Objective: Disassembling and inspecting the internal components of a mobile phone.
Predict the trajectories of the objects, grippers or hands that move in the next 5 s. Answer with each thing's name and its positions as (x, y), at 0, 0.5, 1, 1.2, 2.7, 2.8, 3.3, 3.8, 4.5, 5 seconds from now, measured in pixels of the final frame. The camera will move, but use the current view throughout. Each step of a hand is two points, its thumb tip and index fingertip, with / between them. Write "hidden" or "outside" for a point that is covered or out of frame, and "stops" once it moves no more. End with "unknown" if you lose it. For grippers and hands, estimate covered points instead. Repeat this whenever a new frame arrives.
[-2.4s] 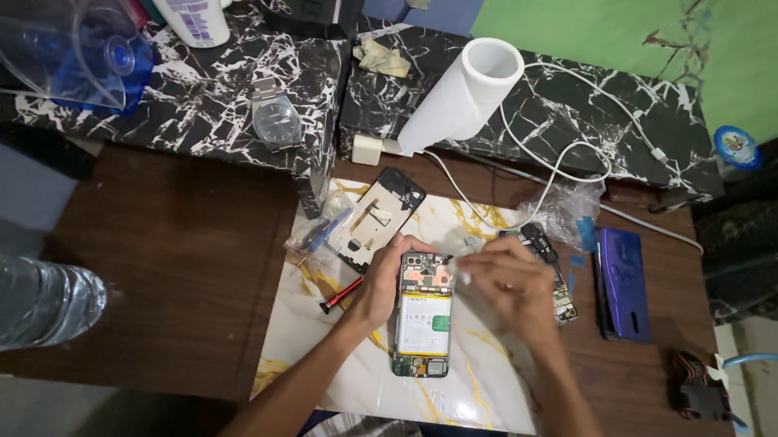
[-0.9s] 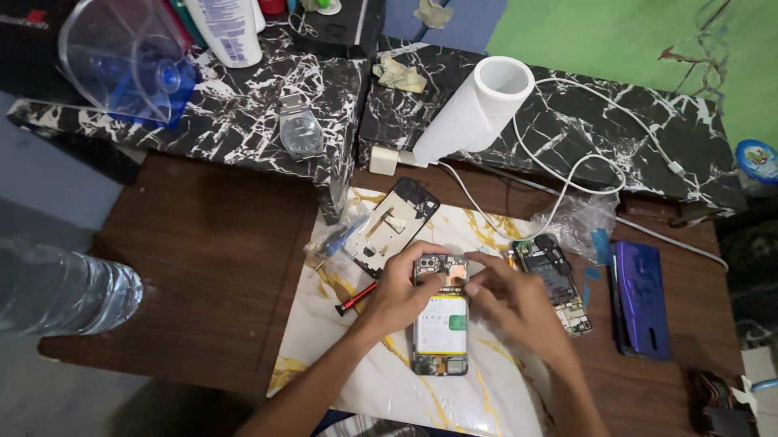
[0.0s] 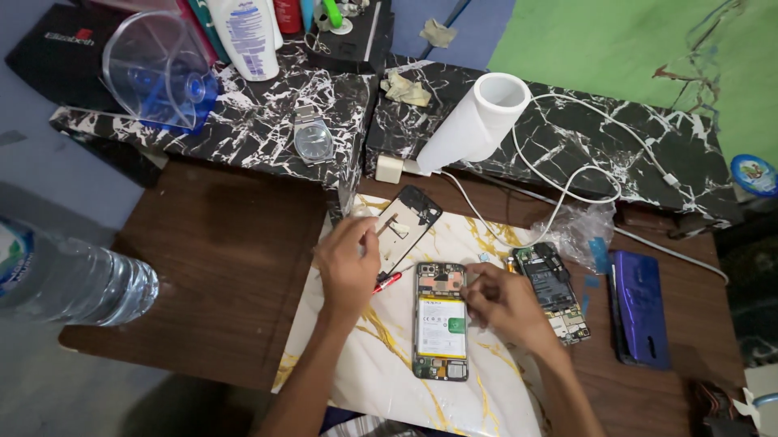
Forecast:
black SIM tray: hidden hidden (395, 238) (395, 238) (395, 238) (395, 238) (395, 238) (394, 244) (436, 252) (448, 253)
left hand: (370, 228)/(373, 218) (393, 229)/(403, 225) (395, 227)/(396, 229) (391, 236)/(391, 238) (382, 232)/(378, 234) (372, 231)/(366, 238) (374, 238)/(374, 237) (396, 249)/(395, 242) (420, 257)/(431, 263) (431, 260)/(430, 272)
right hand: (470, 294)/(465, 273) (471, 290)/(466, 276) (464, 287)/(466, 275) (466, 287)/(467, 276) (603, 247)/(607, 249) (600, 248)/(610, 251) (556, 242)/(557, 243) (499, 259)/(501, 254) (449, 269)/(443, 268) (463, 264)/(455, 255)

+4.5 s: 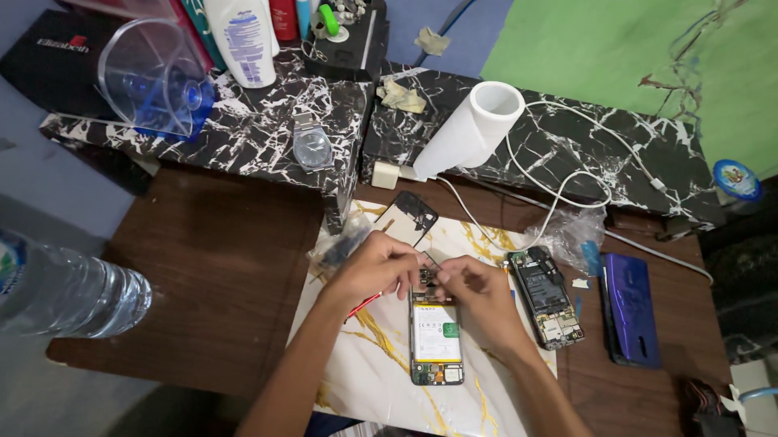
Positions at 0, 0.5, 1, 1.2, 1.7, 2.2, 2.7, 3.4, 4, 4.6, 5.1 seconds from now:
black phone frame: (400, 231) (400, 231) (400, 231) (400, 231) (400, 231) (400, 233) (399, 238) (421, 230) stops
white metal plate with copper strip: (396, 227) (396, 227) (396, 227) (396, 227) (396, 227) (398, 235) (395, 241) (415, 232) stops
black SIM tray: (432, 260) (447, 259) (459, 248) (454, 250) hidden hidden hidden (461, 257) stops
left hand: (414, 265)/(425, 270) (426, 268)/(425, 280) (388, 247)/(372, 221) (395, 252)/(375, 219) (386, 243)/(373, 215) (381, 241)/(374, 216) (365, 237)/(371, 221) (387, 237)/(380, 228) (381, 233)/(380, 224) (379, 235)/(381, 230) (382, 237)/(383, 233)
right hand: (443, 277)/(438, 275) (457, 271)/(449, 263) (467, 261)/(465, 251) (465, 261)/(464, 251) (451, 267)/(452, 249) (440, 220)/(443, 203) (452, 215)/(448, 206) (480, 227)/(479, 219) (473, 232)/(474, 220) (471, 230)/(471, 223) (454, 232)/(468, 224)

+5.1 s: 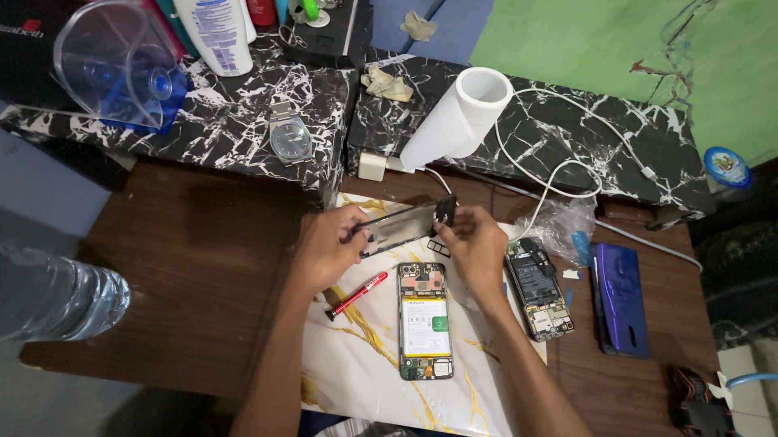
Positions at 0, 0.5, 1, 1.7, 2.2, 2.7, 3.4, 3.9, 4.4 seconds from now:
black phone frame: (405, 227) (404, 226) (403, 232) (390, 215) (391, 212) (394, 214) stops
white metal plate with copper strip: (399, 228) (399, 230) (397, 237) (386, 218) (388, 217) (393, 225) (411, 222) (459, 196) (449, 201)
left hand: (367, 232)/(369, 227) (366, 238)/(359, 237) (368, 253)/(361, 238) (358, 235)/(365, 224) (356, 227)/(356, 215) (356, 227)/(361, 220) (361, 219)/(367, 226) stops
right hand: (441, 225)/(456, 216) (455, 235)/(459, 216) (457, 240)/(456, 219) (452, 243)/(448, 232) (448, 245)/(449, 225) (448, 244)/(452, 228) (454, 233)/(449, 230) (497, 211)/(493, 205) (489, 213)/(484, 207)

